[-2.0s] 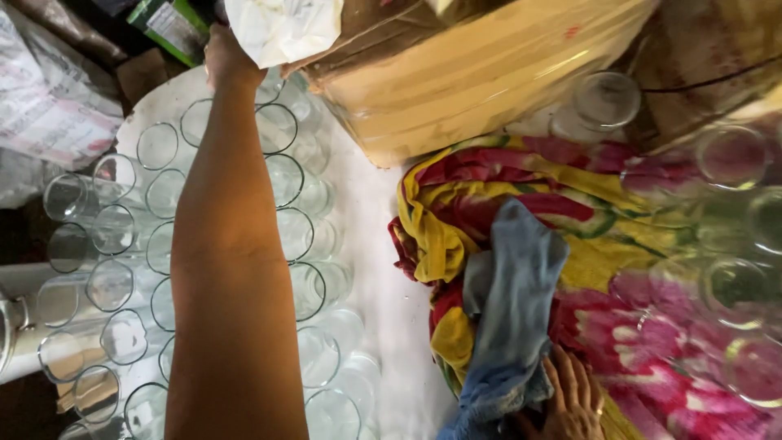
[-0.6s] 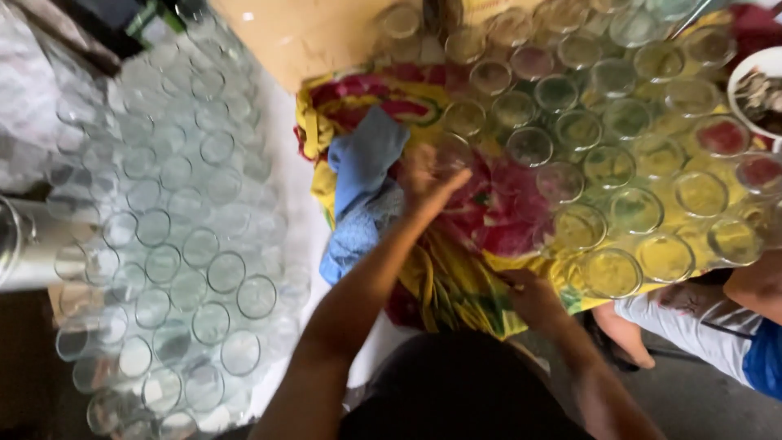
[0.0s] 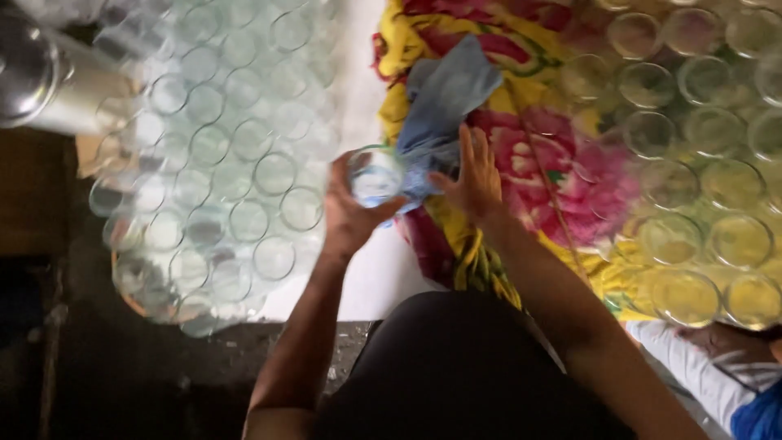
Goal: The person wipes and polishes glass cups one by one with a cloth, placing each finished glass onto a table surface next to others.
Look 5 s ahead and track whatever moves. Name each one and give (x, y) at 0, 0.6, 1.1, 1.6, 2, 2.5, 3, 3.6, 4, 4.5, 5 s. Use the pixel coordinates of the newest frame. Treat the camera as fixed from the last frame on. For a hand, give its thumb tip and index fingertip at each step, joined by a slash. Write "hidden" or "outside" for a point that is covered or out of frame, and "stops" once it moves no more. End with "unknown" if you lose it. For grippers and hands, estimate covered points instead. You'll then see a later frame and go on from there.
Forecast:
blue cloth: (440, 110) (482, 183) (505, 172) (484, 170) (476, 171) (472, 163) (456, 161) (429, 176) (429, 176) (432, 192) (438, 146)
thin wooden stick: (550, 196) (550, 196) (550, 196) (550, 196) (550, 196) (550, 196) (550, 196) (549, 170) (541, 171) (539, 265) (525, 238)
clear drinking glass: (374, 176) (467, 211) (482, 222) (464, 196) (457, 198) (450, 210) (442, 207) (382, 204) (413, 200) (399, 166) (379, 226)
left hand: (403, 204)/(356, 151) (481, 240)/(473, 181) (481, 262)/(488, 190) (453, 182)/(445, 134) (456, 184)/(447, 147) (424, 183)/(440, 179) (436, 207)/(443, 172) (381, 207)/(374, 174) (443, 192)/(424, 167) (405, 193)/(406, 146) (392, 259)/(392, 187)
right hand: (431, 178)/(466, 126) (484, 163)/(495, 158) (511, 161)/(519, 166) (486, 191)/(485, 171) (494, 161)/(491, 158) (460, 185)/(487, 141) (441, 203)/(463, 146) (554, 256)/(565, 231) (567, 254)/(572, 232) (574, 305)/(571, 287) (551, 276)/(550, 259)

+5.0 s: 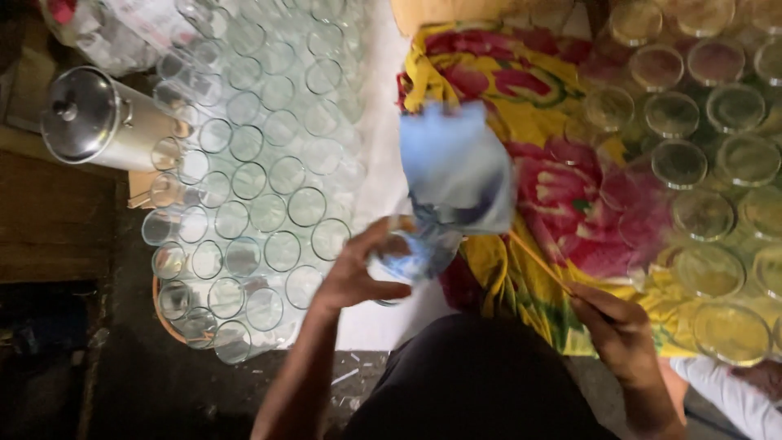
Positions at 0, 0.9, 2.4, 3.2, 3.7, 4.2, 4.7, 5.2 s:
blue cloth: (452, 177) (444, 213) (484, 197) (465, 208) (491, 220) (427, 175) (499, 214) (491, 230)
thin wooden stick: (544, 265) (584, 282) (524, 230) (542, 301) (542, 261) (567, 282) (555, 250) hidden
clear drinking glass: (397, 257) (437, 176) (427, 120) (432, 150) (462, 149) (381, 130) (450, 153) (473, 179)
left hand: (410, 289)/(408, 220) (441, 224)/(415, 163) (424, 162)/(381, 92) (454, 189)/(450, 180) (489, 191)/(492, 170) (395, 141)/(422, 133) (501, 168)/(489, 157) (479, 192)/(472, 148)
right hand: (573, 304)/(571, 286) (609, 338)/(607, 319) (558, 273)/(550, 255) (596, 336)/(584, 323) (550, 282)/(544, 263) (654, 374)/(644, 333) (541, 273)/(549, 234) (528, 272)/(534, 271)

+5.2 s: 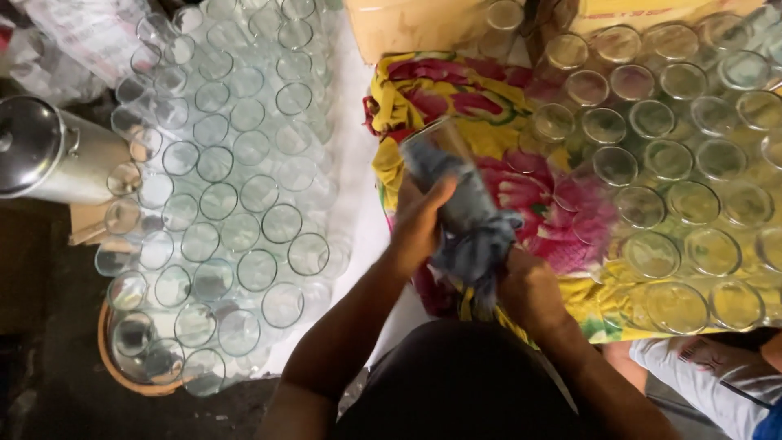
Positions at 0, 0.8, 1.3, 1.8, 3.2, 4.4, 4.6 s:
blue cloth: (464, 226) (473, 224) (467, 243) (489, 255) (484, 215) stops
clear drinking glass: (447, 174) (453, 169) (434, 186) (434, 191) (348, 76) (361, 64) (364, 62)
left hand: (455, 182)/(444, 147) (423, 170)/(421, 158) (437, 172)/(423, 163) (437, 190)/(427, 168) (368, 99)/(341, 48) (518, 51)/(479, 6) (508, 43)/(473, 10)
right hand: (499, 266)/(504, 265) (496, 256)/(503, 266) (489, 255)/(489, 254) (497, 253)/(500, 259) (479, 267)/(496, 246) (469, 274)/(489, 246) (468, 271)/(491, 242)

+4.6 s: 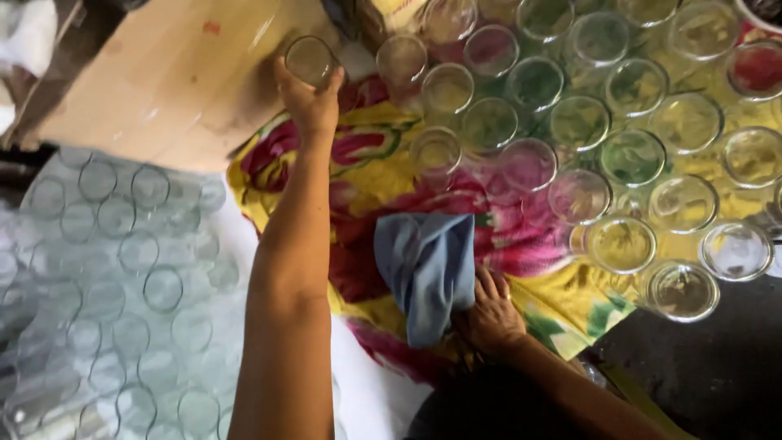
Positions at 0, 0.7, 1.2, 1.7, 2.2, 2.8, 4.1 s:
blue cloth: (428, 269) (428, 269) (428, 269) (428, 269) (477, 248) (408, 274) (399, 358)
thin wooden stick: hidden hidden (654, 361) (423, 317) (464, 395) outside outside
clear drinking glass: (309, 64) (345, 363) (345, 351) (351, 346) (358, 341) (384, 404) hidden
left hand: (338, 70)/(279, 59) (307, 366)/(311, 351) (330, 331)/(325, 321) (339, 317)/(333, 311) (395, 348)/(349, 311) (430, 404)/(399, 360) (363, 346)/(360, 310)
right hand: (453, 318)/(457, 274) (518, 316)/(507, 291) (676, 372)/(678, 360) (477, 276)/(476, 254) (483, 260)/(487, 226) (419, 301)/(425, 258) (417, 354)/(431, 372)

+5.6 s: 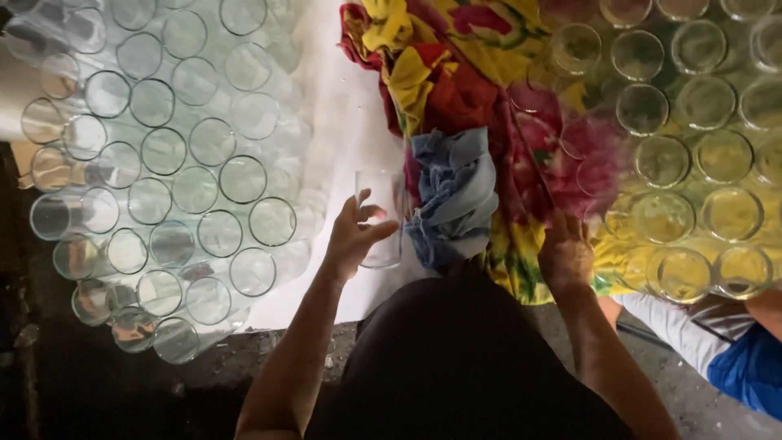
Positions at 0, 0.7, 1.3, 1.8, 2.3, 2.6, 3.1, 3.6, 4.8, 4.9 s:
blue cloth: (450, 196) (478, 200) (489, 144) (484, 39) (487, 160) (447, 155) (423, 163) (466, 206) (467, 188) (456, 199)
thin wooden stick: (535, 165) (553, 200) (558, 218) (589, 247) (567, 256) (512, 235) (512, 231) (547, 349) hidden hidden
clear drinking glass: (379, 220) (429, 126) (353, 141) (392, 114) (469, 62) (402, 64) (402, 87) (450, 114) (449, 128) (445, 136)
left hand: (396, 226)/(368, 190) (447, 143)/(429, 88) (366, 240)/(386, 74) (371, 167)/(401, 73) (475, 145)/outside (431, 158)/(452, 113) (456, 142)/(445, 128) (488, 165)/(462, 123) (429, 116)/(410, 103) (435, 117)/(433, 107)
right hand: (548, 230)/(555, 209) (567, 284)/(568, 267) (569, 265)/(565, 248) (629, 277)/(623, 248) (542, 238)/(538, 255) (508, 232)/(491, 216) (532, 257)/(523, 227) (498, 221)/(490, 201) (476, 228)/(479, 224) (475, 226)/(475, 226)

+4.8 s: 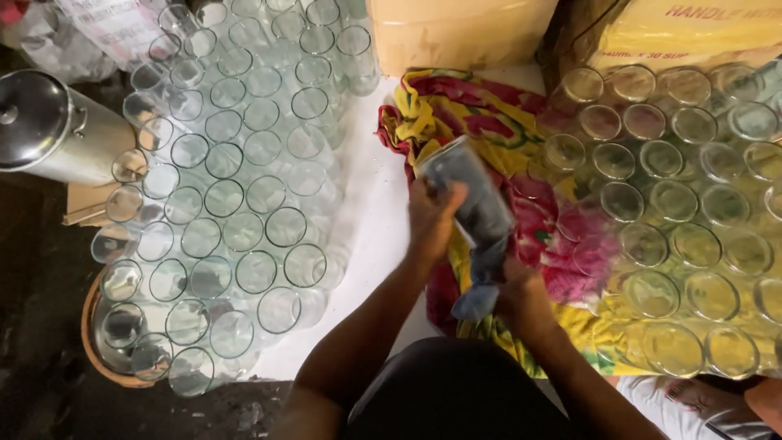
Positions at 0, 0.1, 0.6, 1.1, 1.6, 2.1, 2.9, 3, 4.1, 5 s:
blue cloth: (479, 238) (469, 248) (467, 260) (469, 284) (520, 244) (531, 251) (533, 253) (533, 253) (468, 234) (484, 124)
thin wooden stick: hidden hidden (522, 343) hidden hidden hidden hidden hidden (493, 283) (550, 295)
clear drinking glass: (464, 193) (460, 199) (448, 206) (434, 213) (388, 114) (360, 75) (354, 87) (354, 87) (354, 87) hidden
yellow and pink floral cloth: (562, 226) (562, 226) (562, 226) (562, 226) (562, 226) (562, 226) (551, 227) (559, 226) (556, 211) (556, 211)
left hand: (452, 176)/(436, 167) (458, 177)/(455, 172) (441, 186)/(434, 178) (465, 246)/(482, 214) (402, 133)/(373, 82) (375, 91)/(356, 52) (470, 144)/(458, 139) (514, 154)/(497, 129) (444, 213)/(429, 195) (469, 122)/(462, 83)
right hand: (485, 276)/(487, 273) (484, 275)/(484, 275) (478, 266)/(468, 266) (479, 273)/(477, 280) (519, 289)/(517, 277) (514, 306)/(524, 319) (512, 307)/(521, 322) (514, 306)/(522, 323) (507, 312)/(505, 297) (558, 371)/(560, 358)

